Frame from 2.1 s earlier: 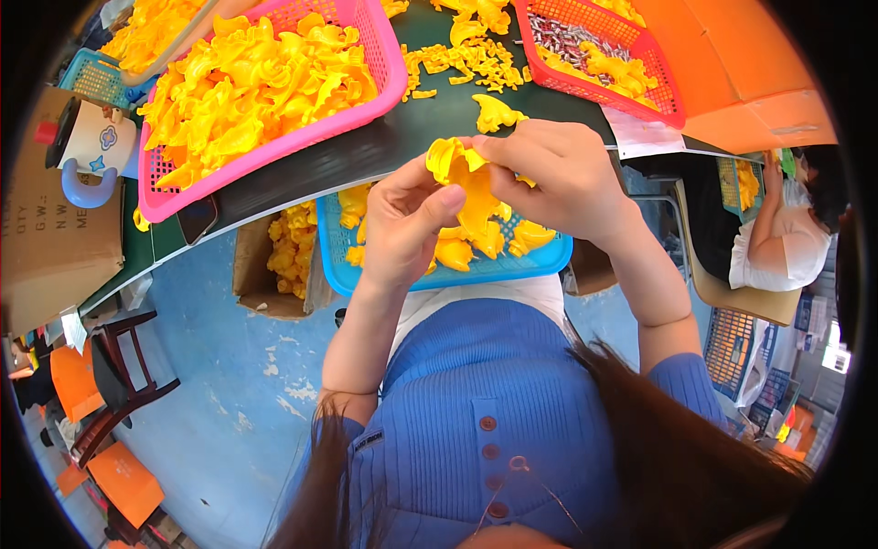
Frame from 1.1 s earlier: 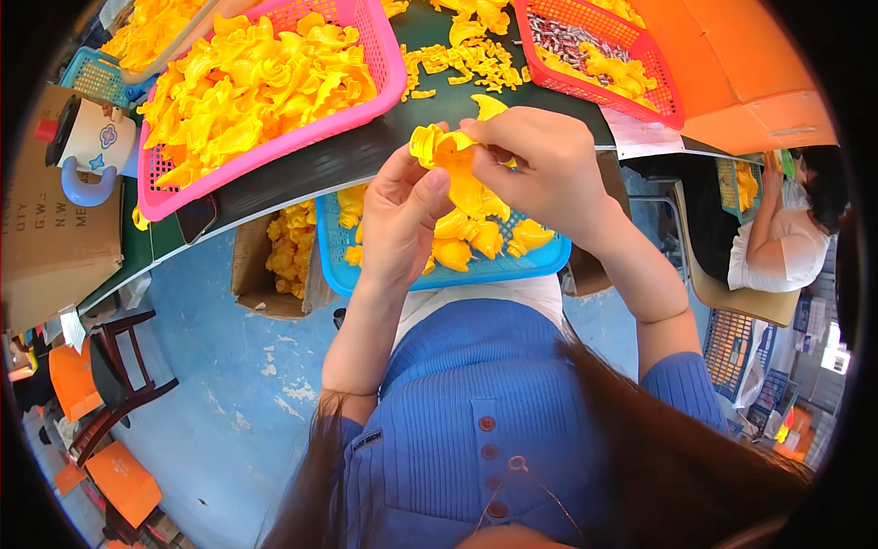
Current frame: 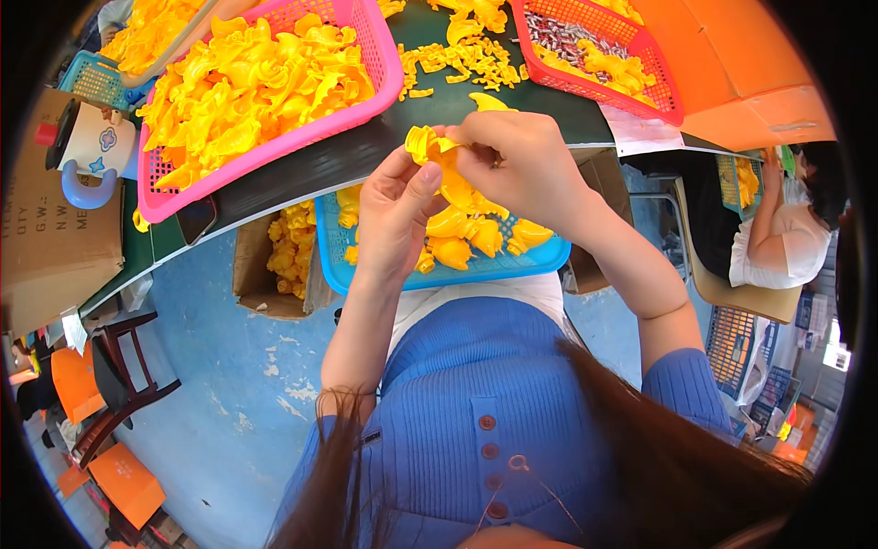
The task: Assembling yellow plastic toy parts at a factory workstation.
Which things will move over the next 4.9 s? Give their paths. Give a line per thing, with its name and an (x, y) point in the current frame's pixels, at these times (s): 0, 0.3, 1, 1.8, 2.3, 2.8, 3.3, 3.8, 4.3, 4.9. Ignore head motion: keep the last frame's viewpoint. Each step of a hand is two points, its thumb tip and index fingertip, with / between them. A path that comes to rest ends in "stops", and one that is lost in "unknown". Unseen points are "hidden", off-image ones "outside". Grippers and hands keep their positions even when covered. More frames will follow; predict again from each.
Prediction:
yellow toy shell half with metal pin: (446, 167) (447, 167) (445, 168) (456, 168) (454, 165) (458, 161) (416, 169) (435, 168) (453, 179) (453, 173)
small curved yellow plastic insert: (443, 145) (440, 145) (439, 149) (460, 149) (462, 146) hidden hidden hidden hidden hidden
yellow toy shell cover half: (488, 103) (488, 103) (488, 103) (488, 103) (488, 103) (487, 108) (486, 111) (460, 149) (445, 165) (446, 162)
left hand: (433, 164)/(438, 135) (434, 163)/(442, 138) (429, 163)/(441, 138) (444, 173)/(438, 125) (440, 166)/(433, 123) (461, 182)/(441, 145) (450, 195)/(384, 135) (468, 209)/(410, 127) (476, 202)/(418, 125) (477, 201)/(416, 123)
right hand: (465, 152)/(459, 139) (467, 150)/(455, 137) (464, 156)/(463, 148) (476, 151)/(485, 151) (477, 150)/(479, 141) (484, 157)/(491, 136) (488, 124)/(499, 101) (482, 184)/(479, 121) (464, 207)/(456, 147) (465, 201)/(461, 140)

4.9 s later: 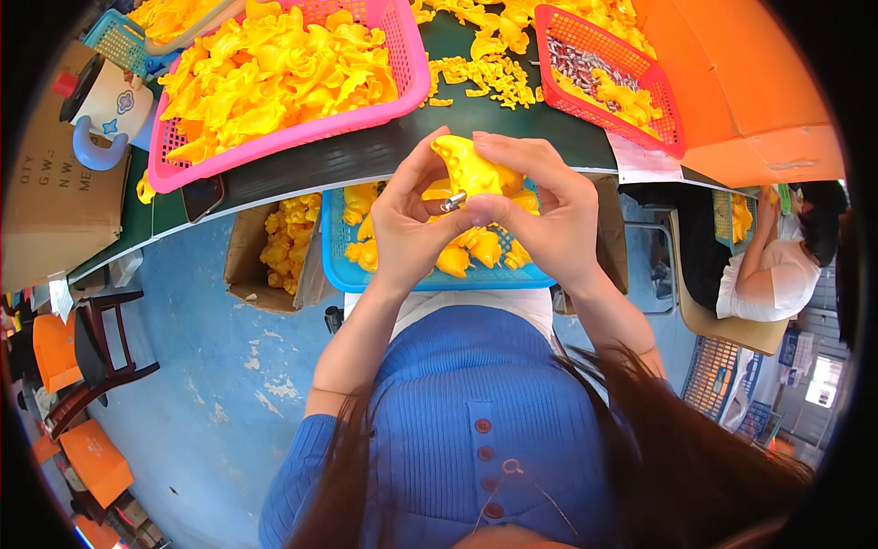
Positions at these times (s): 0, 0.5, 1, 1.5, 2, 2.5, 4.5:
yellow toy shell half with metal pin: (469, 180) (471, 180) (471, 179) (466, 180) (458, 183) (455, 186) (499, 222)
yellow toy shell cover half: (475, 165) (477, 165) (476, 165) (470, 168) (463, 168) (459, 172) (501, 215)
left hand: (488, 208)/(438, 128) (487, 213)/(442, 128) (488, 208)/(439, 128) (485, 208)/(434, 126) (468, 209)/(449, 136) (464, 204)/(443, 136) (404, 229)/(394, 220)
right hand: (478, 207)/(481, 149) (480, 209)/(482, 150) (477, 207)/(477, 152) (476, 210)/(473, 157) (504, 184)/(475, 148) (498, 195)/(465, 148) (515, 236)/(518, 195)

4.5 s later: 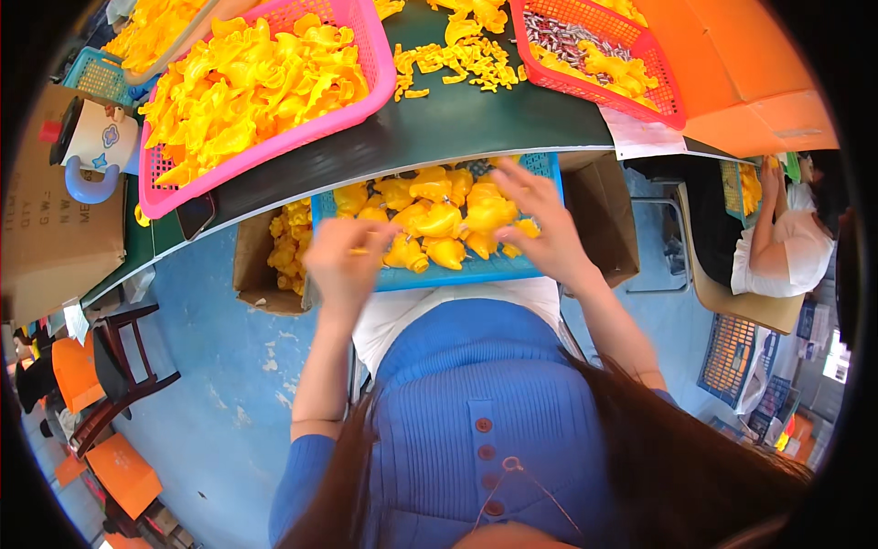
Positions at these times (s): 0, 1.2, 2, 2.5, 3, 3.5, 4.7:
large blue plastic basket: (439, 226) (276, 279) (254, 251) (204, 319) (417, 240) (456, 238) (456, 237)
batch of assembled yellow toys: (434, 217) (279, 280) (288, 248) stops
left hand: (391, 229)/(380, 221) (296, 332)/(275, 334) (267, 284)/(234, 253) (188, 370)/(170, 361) (309, 280)/(318, 265) (352, 264)/(354, 248) (343, 259)/(353, 239)
right hand: (506, 226)/(505, 183) (441, 223)/(433, 210) (459, 235)/(447, 227) (458, 239)/(447, 234) (510, 114)/(496, 120) outside outside

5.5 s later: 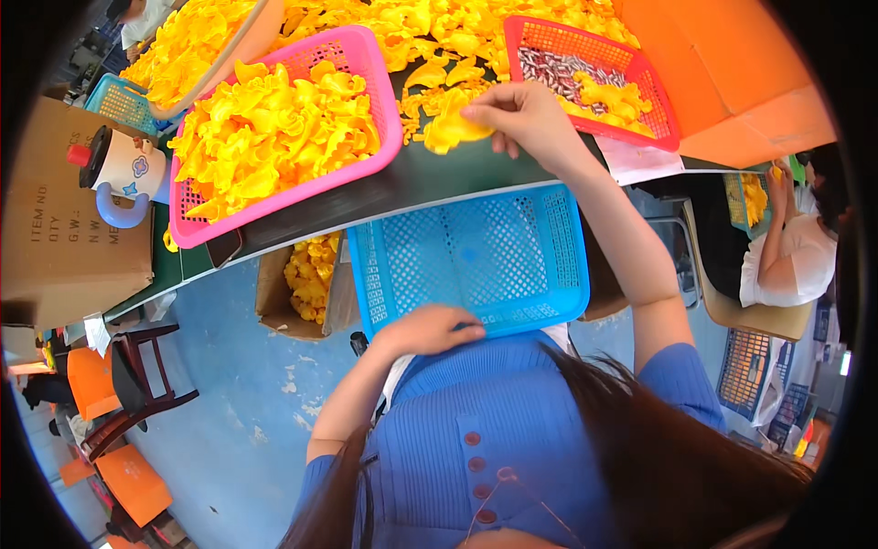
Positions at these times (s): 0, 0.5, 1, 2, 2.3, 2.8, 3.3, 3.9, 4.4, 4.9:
yellow toy shell half: (454, 124) (446, 225) (438, 228) (459, 226) (459, 226) (463, 220) (465, 202) (467, 214) stops
left hand: (479, 332)/(478, 318) (415, 217)/(448, 192) (407, 223)/(436, 198) (425, 223)/(455, 215) (428, 221)/(456, 214) (434, 210)/(465, 206) (430, 191)/(460, 184) (434, 205)/(460, 196) unknown
right hand: (470, 114)/(470, 119) (462, 195)/(463, 194) (499, 121)/(505, 115) (476, 207)/(478, 201) (479, 214)/(476, 198) (490, 234)/(484, 207) (569, 85)/(574, 82) (551, 76)/(549, 68) (539, 83)/(540, 76) (542, 92)/(542, 87)

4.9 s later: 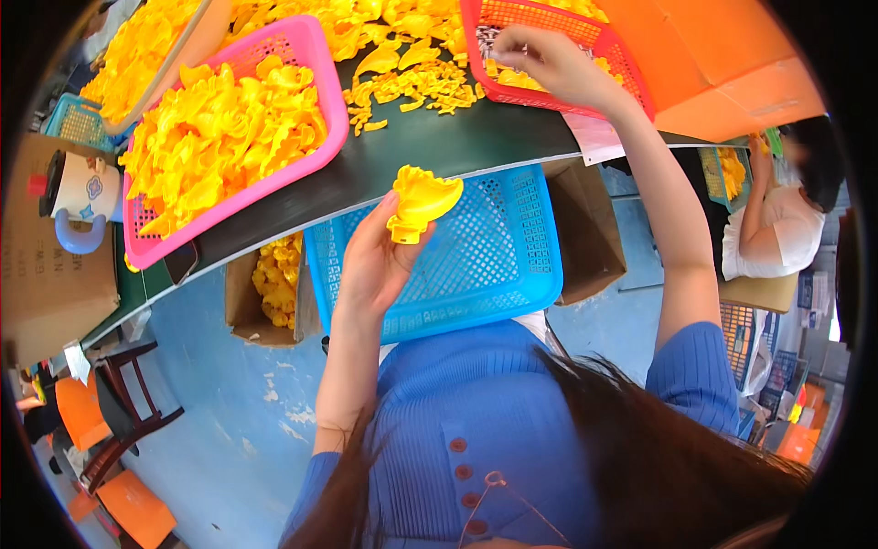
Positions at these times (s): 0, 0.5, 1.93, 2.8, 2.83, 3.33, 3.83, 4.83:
yellow toy shell half: (423, 200) (442, 209) (418, 206) (404, 213) (405, 216) (421, 214) (412, 215) (413, 219)
small silver metal pin: (497, 54) (453, 173) (444, 182) (439, 193) (439, 194) (458, 197) hidden hidden
small curved yellow plastic insert: hidden hidden hidden (573, 64) (573, 64) (484, 92) (404, 194) (404, 201)
left hand: (384, 195)/(413, 185) (402, 199)/(433, 191) (418, 213)/(414, 180) (385, 217)/(406, 190) (387, 218)/(406, 190) (404, 220)/(422, 187) (397, 227)/(406, 193) (401, 225)/(409, 198)
right hand: (505, 66)/(505, 62) (472, 173)/(467, 160) (460, 187)/(459, 176) (582, 61)/(584, 56) (581, 62)/(583, 58) (496, 95)/(486, 79) (424, 184)/(410, 172) (421, 192)/(415, 183)

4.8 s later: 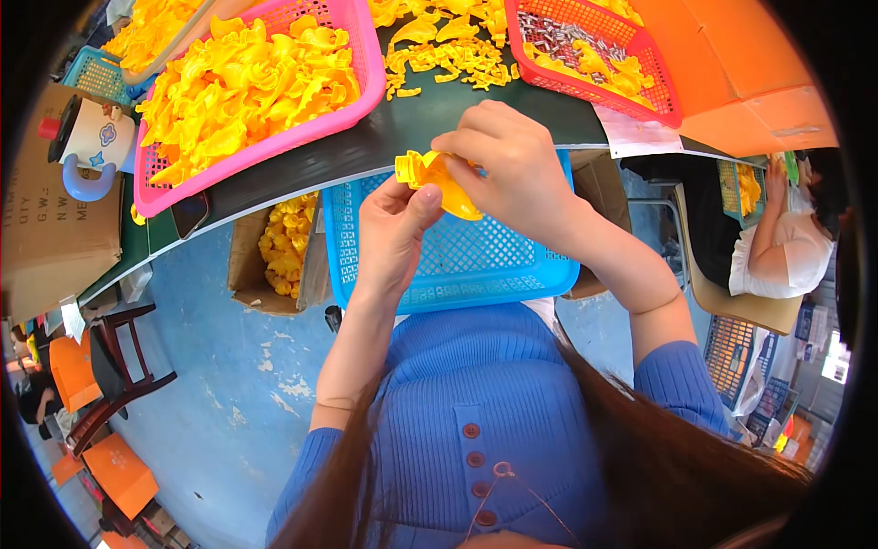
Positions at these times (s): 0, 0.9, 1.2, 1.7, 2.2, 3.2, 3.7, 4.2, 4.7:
yellow toy shell half: (442, 184) (418, 176) (375, 178) (381, 180) (412, 181) (442, 188) stops
small silver metal pin: hidden hidden (408, 203) (410, 211) (411, 209) (427, 206) (429, 205) stops
yellow toy shell cover half: hidden hidden hidden hidden (492, 129) (443, 160) (443, 163) (442, 169) (444, 174)
left hand: (430, 188)/(438, 165) (451, 197)/(390, 143) (397, 199)/(349, 147) (399, 202)/(364, 148) (391, 190)/(418, 151) (414, 184)/(444, 159) (411, 186)/(441, 161) (413, 189)/(443, 162) (422, 190)/(454, 173)
right hand: (453, 158)/(448, 147) (439, 159)/(450, 157) (314, 77)/(320, 66) (297, 26)/(300, 31) (506, 111)/(499, 119) (462, 199)/(442, 135) (454, 202)/(444, 140) (452, 206)/(441, 147) (451, 214)/(443, 152)

